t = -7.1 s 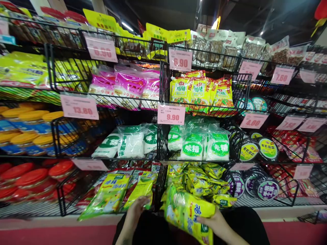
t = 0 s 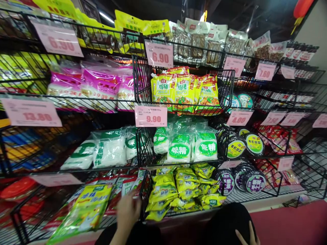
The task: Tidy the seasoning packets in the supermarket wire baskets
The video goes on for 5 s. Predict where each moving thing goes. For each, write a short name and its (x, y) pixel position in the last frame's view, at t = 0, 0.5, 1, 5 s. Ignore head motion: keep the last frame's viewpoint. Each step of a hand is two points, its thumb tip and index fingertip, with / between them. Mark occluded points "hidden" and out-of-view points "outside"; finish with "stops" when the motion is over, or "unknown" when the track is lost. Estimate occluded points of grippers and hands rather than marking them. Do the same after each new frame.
left hand: (140, 196)/(139, 192) (171, 200)/(172, 184) (172, 203)/(168, 187) (174, 207)/(162, 184)

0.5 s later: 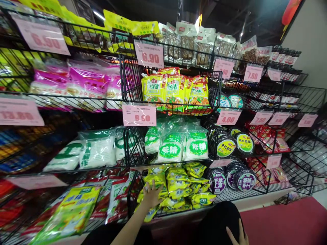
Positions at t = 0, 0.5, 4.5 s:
left hand: (161, 200)/(163, 185) (162, 203)/(159, 188) (164, 208)/(153, 184)

